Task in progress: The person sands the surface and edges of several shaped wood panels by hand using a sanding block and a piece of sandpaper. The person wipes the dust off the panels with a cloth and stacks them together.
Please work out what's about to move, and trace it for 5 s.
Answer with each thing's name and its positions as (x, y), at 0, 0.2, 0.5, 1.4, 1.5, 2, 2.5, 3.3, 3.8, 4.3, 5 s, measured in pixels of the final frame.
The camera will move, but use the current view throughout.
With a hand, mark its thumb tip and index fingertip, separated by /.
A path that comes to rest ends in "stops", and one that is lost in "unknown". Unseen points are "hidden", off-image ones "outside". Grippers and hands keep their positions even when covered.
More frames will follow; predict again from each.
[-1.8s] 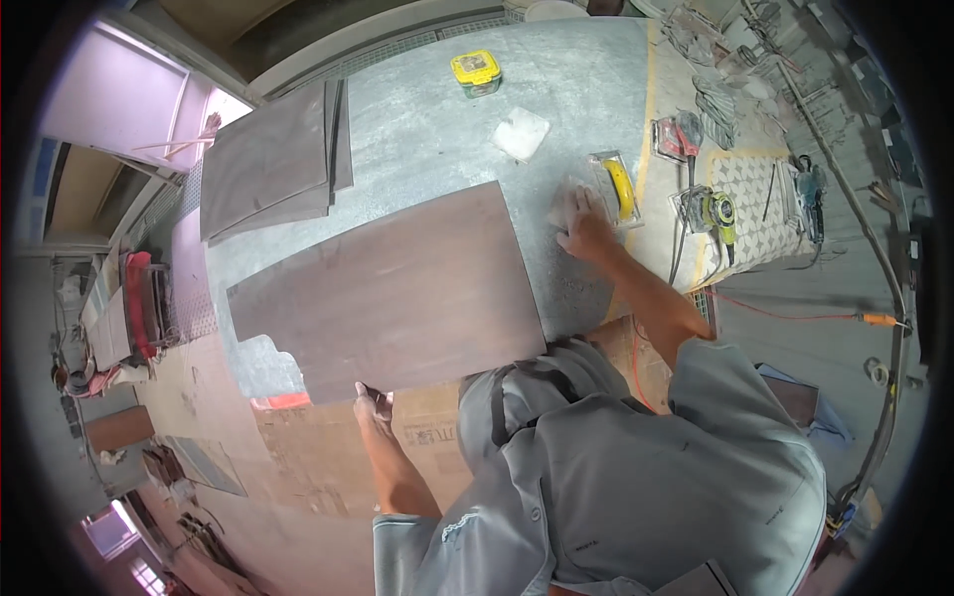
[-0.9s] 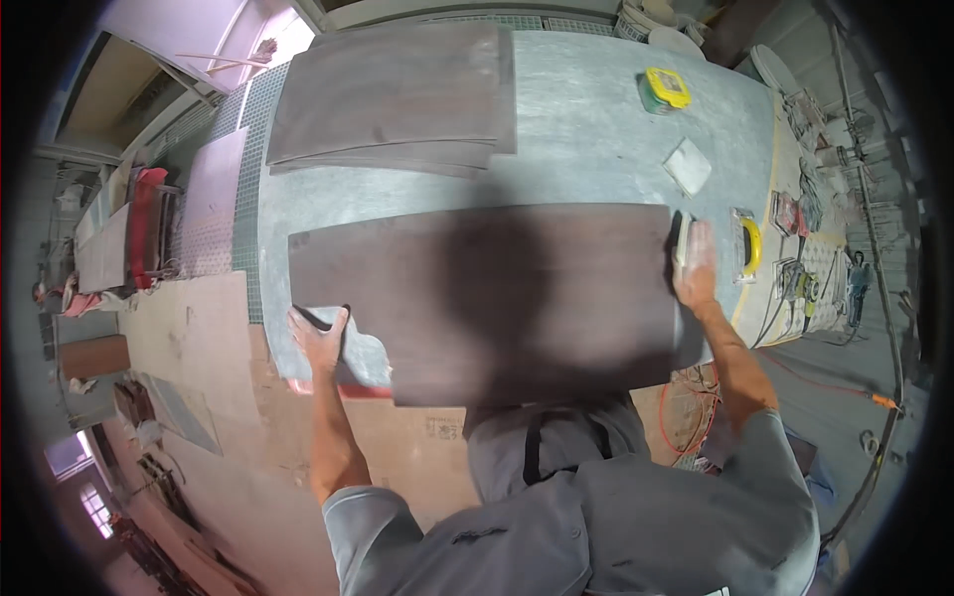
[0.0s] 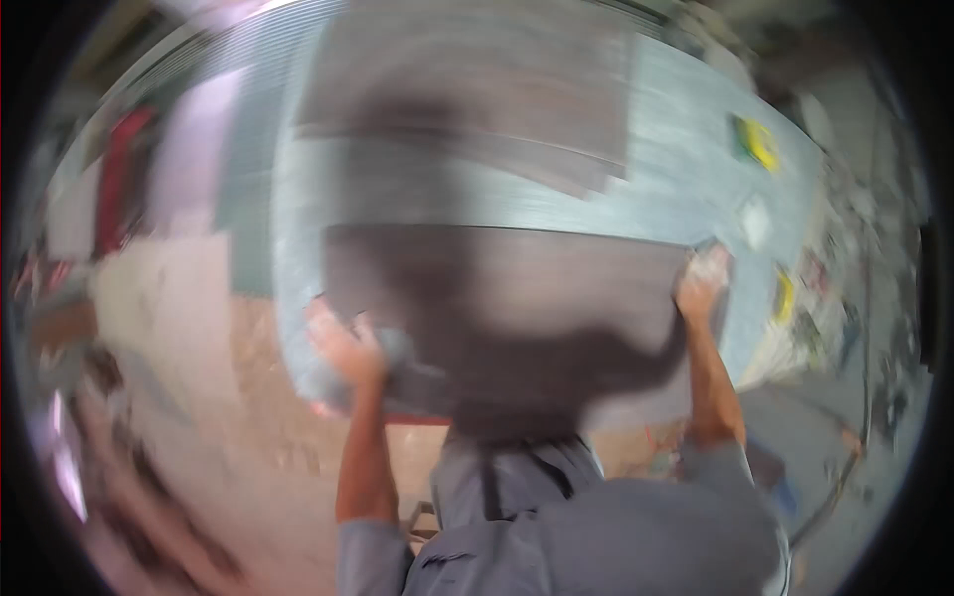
notched dark wood panel: (522, 320) (503, 310) (535, 301) (559, 308) (551, 305) (556, 305) (555, 300) (557, 308) (551, 314) (540, 325) (542, 321)
white sanding block: (708, 265) (689, 298) (373, 275) (570, 343) (658, 336) (721, 351) (673, 406) (693, 428) (583, 441) (492, 444) (513, 416)
left hand: (367, 310)/(324, 294) (381, 305)/(336, 288) (374, 303)/(335, 289) (337, 300)/(300, 296) (339, 299)/(301, 295) (342, 293)/(304, 289) (331, 283)/(293, 284) (344, 280)/(308, 279) (354, 296)/(310, 280) (365, 305)/(318, 286) (369, 303)/(322, 283)
right hand: (702, 266)/(716, 257) (647, 263)/(665, 243) (390, 281)/(385, 239) (510, 342)/(543, 306) (611, 323)/(643, 307) (690, 330)/(712, 330) (630, 378)/(659, 366) (670, 397)/(696, 399) (550, 434)/(568, 406) (477, 441)/(471, 413) (483, 412)/(505, 380)

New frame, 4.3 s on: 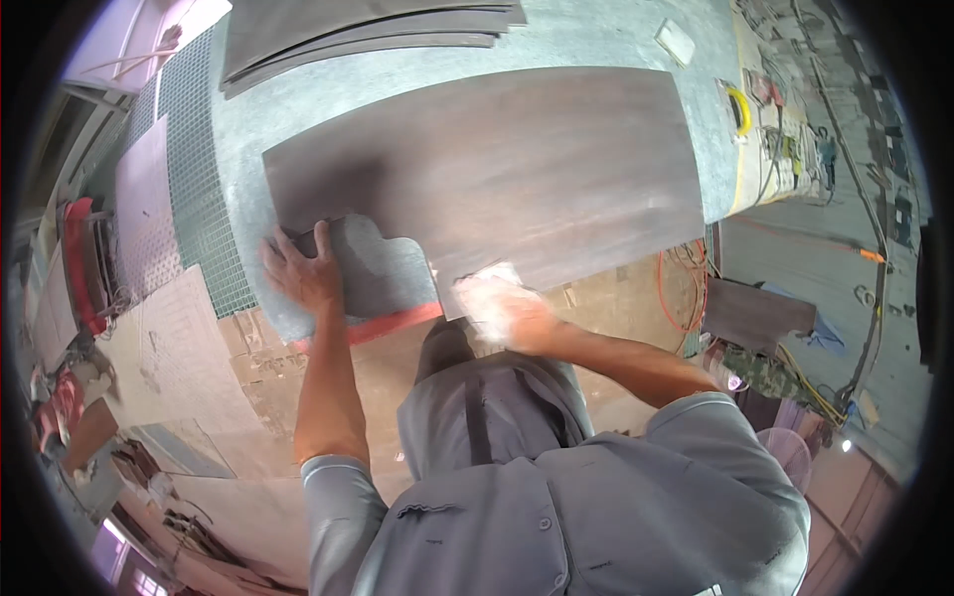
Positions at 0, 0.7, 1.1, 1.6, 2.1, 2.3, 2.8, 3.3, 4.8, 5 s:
notched dark wood panel: (499, 182) (500, 177) (503, 178) (488, 178) (476, 161) (473, 163) (489, 159) (512, 167) (544, 172) (545, 168)
white sanding block: (489, 297) (499, 257) (651, 246) (559, 214) (349, 207) (293, 209) (413, 136) (291, 158) (680, 235) (657, 246)
left hand: (322, 226)/(273, 227) (324, 221)/(276, 222) (327, 226)/(277, 227) (319, 235)/(279, 233) (306, 251)/(279, 240) (299, 251)/(269, 242) (318, 239)/(288, 230) (314, 237)/(286, 231) (479, 292)/(452, 229) (519, 283)/(527, 220)
right hand: (483, 324)/(464, 293) (477, 289)/(486, 246) (608, 250)/(627, 216) (530, 237)/(539, 193) (340, 245)/(317, 201) (304, 245)/(275, 214) (385, 161)/(385, 118) (282, 194)/(279, 155) (645, 224)/(673, 221) (641, 236)/(675, 225)

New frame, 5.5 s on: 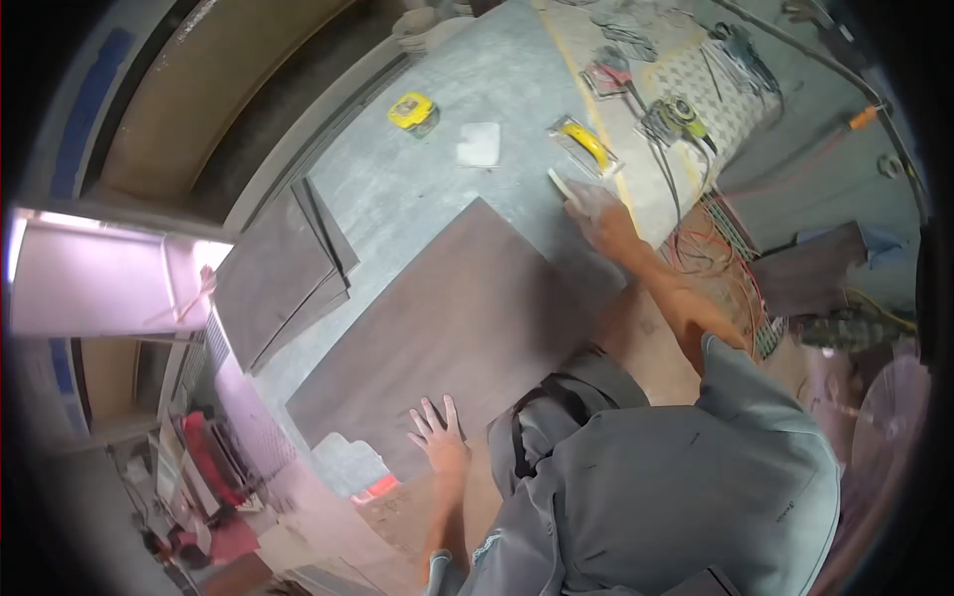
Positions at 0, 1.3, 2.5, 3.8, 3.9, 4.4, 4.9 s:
notched dark wood panel: (447, 335) (459, 330) (451, 318) (462, 325) stops
white sanding block: (578, 197) (601, 288) (499, 232) (591, 310) (584, 308) (592, 317) (605, 322)
left hand: (454, 438)/(443, 399) (456, 353)/(408, 327) (469, 308)/(432, 306) stops
right hand: (571, 212)/(573, 192) (598, 300)/(595, 270) (503, 258)/(499, 219) (583, 326)/(574, 291) (578, 324)/(571, 288) (592, 330)/(581, 297) (599, 338)/(588, 304)

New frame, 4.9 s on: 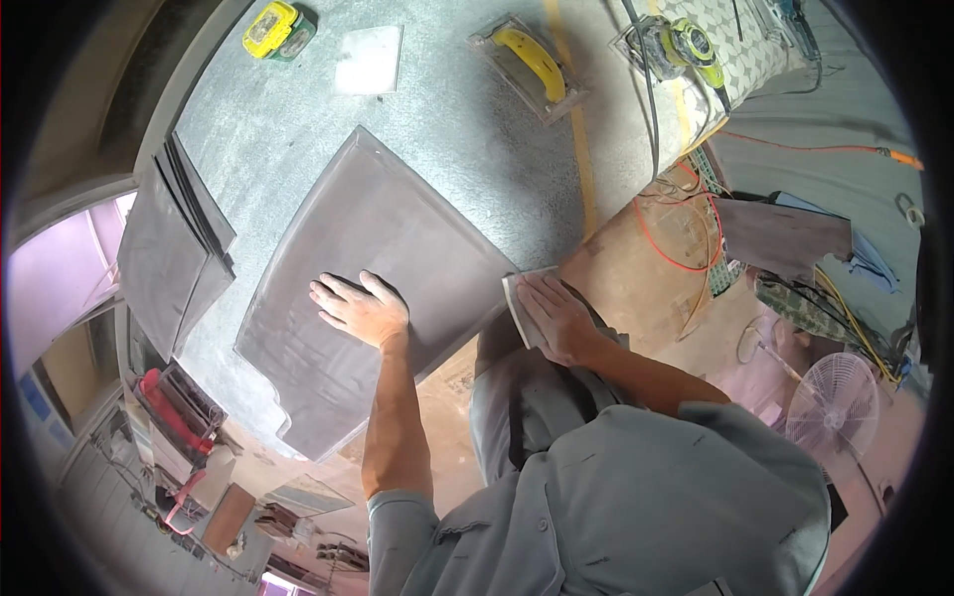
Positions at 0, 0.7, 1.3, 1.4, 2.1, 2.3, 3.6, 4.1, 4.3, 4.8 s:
white sanding block: (532, 305) (551, 320) (469, 311) (477, 296) (426, 340) (398, 349) (470, 286) (412, 330) (342, 407) (445, 261)
left hand: (363, 272)/(321, 276) (365, 270)/(322, 273) (346, 328)/(309, 333) (345, 328)/(309, 332) (454, 348)/(390, 306) (415, 356)/(370, 327) (493, 302)/(487, 268) (443, 334)/(420, 301) (355, 389)/(325, 381) (426, 261)/(440, 261)
right hand: (524, 322)/(513, 282) (559, 335)/(550, 298) (468, 319)/(458, 284) (469, 316)/(464, 281) (458, 362)/(428, 329) (507, 219)/(511, 172) (501, 222)/(509, 175) (516, 216)/(519, 172) (513, 218)/(514, 171) (526, 209)/(510, 192)

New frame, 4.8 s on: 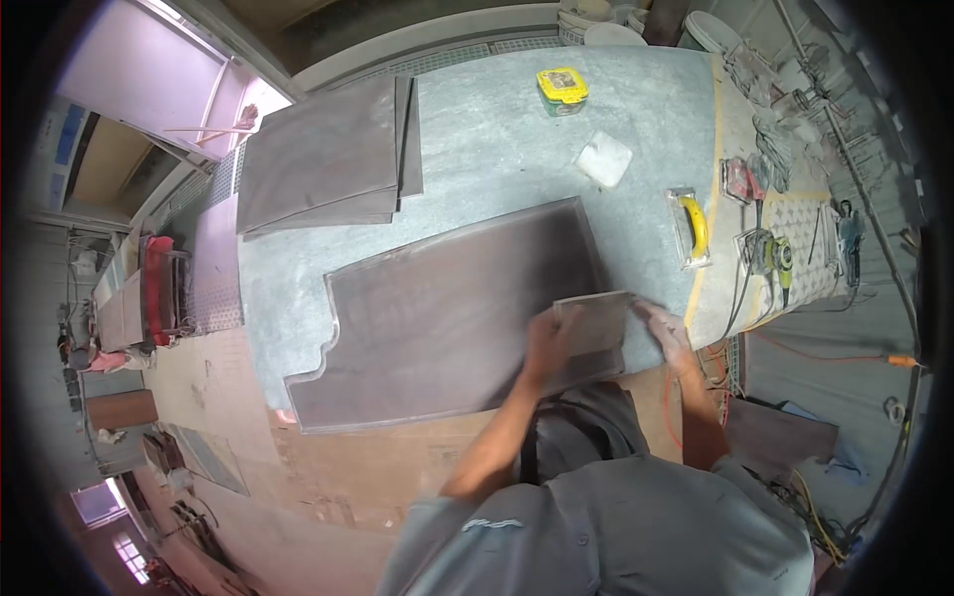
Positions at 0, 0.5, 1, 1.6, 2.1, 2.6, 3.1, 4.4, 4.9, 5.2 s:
notched dark wood panel: (462, 320) (472, 327) (462, 333) (446, 327) (443, 330) (454, 328) (472, 342) (470, 340) (457, 334) (443, 326)
white sanding block: (590, 322) (572, 225) (351, 278) (357, 274) (341, 281) (460, 257) (541, 218) (553, 213) (362, 281) (518, 221)
left hand: (581, 313)/(582, 321) (366, 320)/(339, 323) (374, 317)/(341, 320) (387, 305)/(351, 313) (381, 309)/(347, 317) (378, 319)/(343, 321) (367, 325)/(336, 327) (367, 327)/(337, 328) (376, 320)/(341, 322) (380, 314)/(344, 319)
right hand: (647, 321)/(638, 305) (574, 239)/(551, 213) (356, 292)/(340, 272) (360, 278)/(342, 267) (349, 286)/(331, 278) (457, 260)/(441, 247) (525, 233)/(509, 223) (540, 224)/(531, 213) (367, 284)/(349, 275) (507, 228)/(488, 222)

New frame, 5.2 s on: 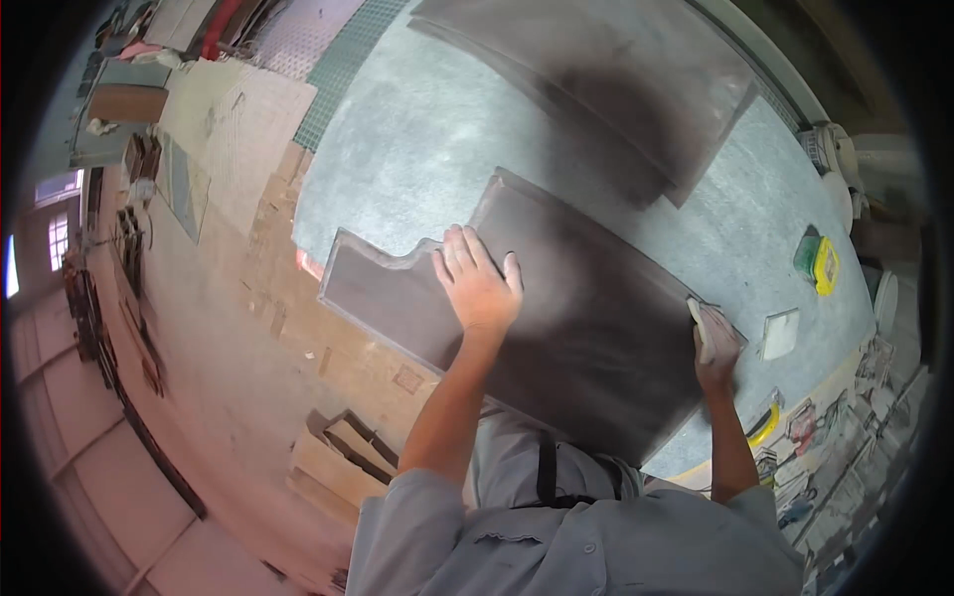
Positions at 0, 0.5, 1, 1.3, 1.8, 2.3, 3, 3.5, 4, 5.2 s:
notched dark wood panel: (552, 313) (528, 319) (531, 320) (569, 326) (588, 327) (578, 325) (584, 329) (574, 335) (536, 329) (510, 322)
white sanding block: (710, 331) (590, 239) (553, 351) (627, 425) (574, 430) (604, 431) (560, 419) (615, 449) (329, 286) (335, 284)
left hand: (507, 257)/(463, 228) (519, 251)/(472, 224) (515, 331)/(492, 282) (486, 335)/(469, 275) (478, 293)/(518, 258) (458, 285)/(495, 259) (467, 277)/(500, 253) (472, 286)/(503, 262) (476, 290)/(513, 268) (462, 290)/(498, 274)
right hand: (694, 319)/(690, 300) (590, 247)/(581, 220) (552, 369)/(552, 337) (623, 437)/(638, 416) (571, 424)/(601, 439) (606, 416)/(623, 446) (551, 395)/(577, 427) (614, 424)/(624, 446) (322, 262)/(352, 299) (316, 262)/(345, 293)

